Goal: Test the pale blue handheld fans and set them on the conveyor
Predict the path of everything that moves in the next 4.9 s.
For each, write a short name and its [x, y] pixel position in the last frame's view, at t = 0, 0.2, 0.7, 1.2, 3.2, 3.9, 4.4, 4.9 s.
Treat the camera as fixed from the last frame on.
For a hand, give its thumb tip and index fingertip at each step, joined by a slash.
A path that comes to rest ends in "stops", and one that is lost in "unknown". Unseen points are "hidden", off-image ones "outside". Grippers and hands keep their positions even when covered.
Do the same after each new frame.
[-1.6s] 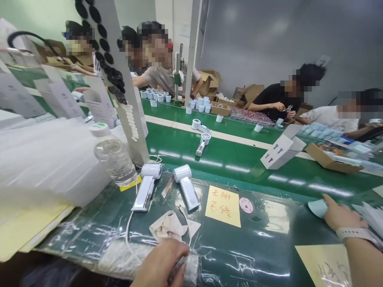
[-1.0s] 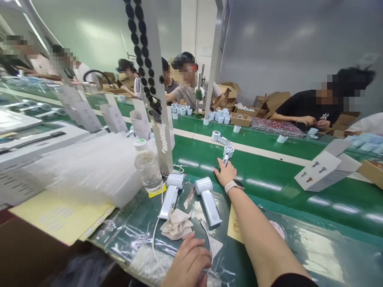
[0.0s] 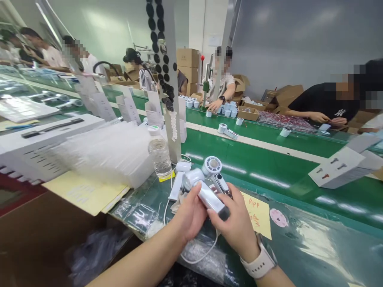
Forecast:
pale blue handheld fan: [217, 175] [217, 173] [200, 166] [203, 167] [258, 164] [253, 166] [252, 166] [250, 168]
pale blue handheld fan: [204, 193] [202, 181] [192, 180] [192, 180] [216, 176] [215, 174] [212, 177] [213, 178]
white charging cable: [196, 261] [196, 261] [197, 263] [197, 266] [206, 233] stops
left hand: [200, 181]/[212, 185] [195, 169]/[210, 181] [182, 173]/[199, 178] [179, 172]/[198, 181] [215, 171]/[221, 178] [222, 185]/[221, 173] [220, 192]/[221, 175] [221, 190]/[221, 178]
right hand: [214, 205]/[214, 195] [217, 205]/[209, 195] [209, 214]/[207, 214] [203, 213]/[203, 225] [240, 193]/[241, 183] [243, 194]/[242, 185] [242, 193]/[241, 186] [246, 191]/[239, 190]

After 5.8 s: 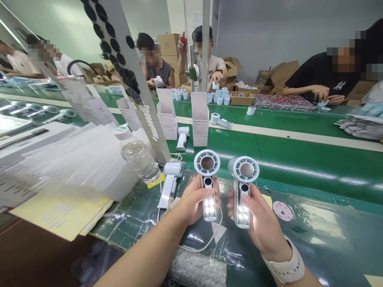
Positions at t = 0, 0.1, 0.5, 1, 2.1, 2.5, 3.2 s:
pale blue handheld fan: [244, 189] [244, 188] [245, 188] [245, 192] [254, 193] [253, 193] [252, 196]
pale blue handheld fan: [208, 182] [207, 181] [211, 182] [217, 185] [218, 183] [225, 187] [225, 184]
left hand: [215, 192]/[215, 182] [215, 192]/[215, 182] [215, 177]/[213, 180] [219, 188]/[213, 180] [217, 184]/[220, 175] [222, 190]/[218, 182] [222, 190]/[220, 180]
right hand: [240, 190]/[235, 187] [240, 191]/[235, 188] [252, 183]/[236, 192] [253, 184]/[236, 182] [262, 185]/[251, 186] [257, 182]/[248, 178] [257, 184]/[247, 182]

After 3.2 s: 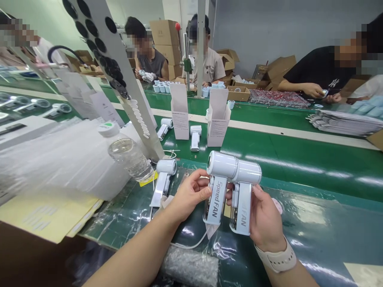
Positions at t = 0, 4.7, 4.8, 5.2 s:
pale blue handheld fan: [244, 194] hidden [354, 261] [253, 253]
pale blue handheld fan: [218, 183] hidden [147, 258] [245, 217]

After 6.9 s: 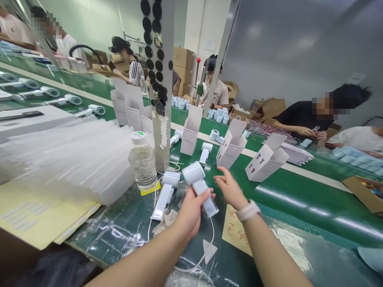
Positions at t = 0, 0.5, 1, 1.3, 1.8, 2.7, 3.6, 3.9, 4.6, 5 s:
pale blue handheld fan: [200, 187] [192, 186] [212, 190] [223, 191] [216, 203] [224, 203] [233, 207] [215, 194] [258, 207] [265, 208]
pale blue handheld fan: [205, 153] [209, 158] [213, 194] [213, 181] [213, 188] [213, 186] [217, 188] [208, 182] [250, 199] [249, 201]
white charging cable: [191, 269] [191, 269] [191, 269] [190, 268] [192, 275] outside outside [202, 281] [197, 270] [197, 270]
left hand: [212, 189]/[206, 186] [194, 176]/[201, 182] [193, 174]/[204, 183] [195, 181]/[201, 179] [183, 175]/[202, 188] [184, 185]/[202, 193] [184, 189]/[205, 197] [187, 177]/[202, 182] [224, 213]/[218, 194] [227, 212]/[221, 197]
right hand: [217, 181]/[215, 169] [203, 170]/[204, 168] [219, 211]/[212, 215] [211, 215]/[204, 211] [208, 219]/[203, 220] [210, 222]/[205, 237] [215, 215]/[210, 235] [223, 215]/[219, 227] [240, 211]/[236, 201] [238, 212]/[237, 202]

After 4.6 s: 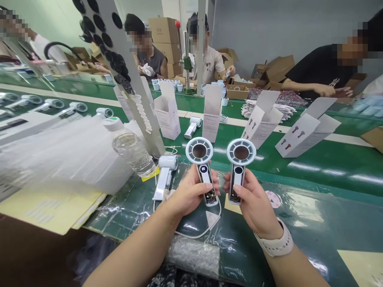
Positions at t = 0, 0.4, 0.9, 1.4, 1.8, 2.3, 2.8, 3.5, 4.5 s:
pale blue handheld fan: [203, 168] [208, 168] [205, 169] [206, 171] [208, 169] [204, 168] [214, 171] [209, 174] [220, 176]
pale blue handheld fan: [239, 168] [239, 170] [237, 171] [236, 174] [238, 174] [238, 172] [240, 178] [242, 182] [246, 183]
left hand: [215, 186]/[210, 168] [218, 184]/[213, 172] [212, 178]/[212, 167] [215, 181]/[212, 172] [216, 178]/[213, 173] [213, 173]/[205, 167] [209, 176]/[208, 166] [208, 173]/[214, 169] [215, 182]/[215, 171]
right hand: [234, 181]/[231, 173] [232, 183]/[233, 173] [231, 183]/[230, 176] [233, 180]/[229, 180] [234, 180]/[231, 179] [239, 175]/[235, 176] [248, 173]/[236, 171] [249, 173]/[239, 177] [253, 174]/[243, 171]

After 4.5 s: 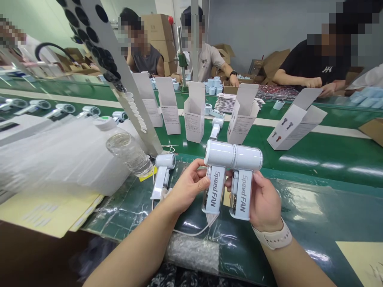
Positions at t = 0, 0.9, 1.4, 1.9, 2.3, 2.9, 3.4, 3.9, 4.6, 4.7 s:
pale blue handheld fan: [217, 173] [211, 183] [176, 211] [149, 235] hidden [219, 223] [230, 210] [315, 190] outside outside
pale blue handheld fan: [244, 179] [245, 179] [273, 199] [334, 243] hidden [258, 222] [242, 245] [337, 195] outside outside
pale blue handheld fan: [216, 128] [216, 128] [216, 128] [216, 128] [216, 128] [216, 128] [216, 128] [216, 128] [216, 128] [247, 131]
left hand: [212, 179]/[213, 168] [221, 195]/[218, 181] [213, 204]/[204, 195] [182, 209]/[182, 193] [189, 230]/[175, 211] [222, 203]/[226, 194] [226, 195]/[224, 176] [234, 208]/[234, 189] [162, 172]/[164, 169] [157, 174]/[158, 170]
right hand: [250, 170]/[240, 167] [235, 194]/[239, 173] unknown

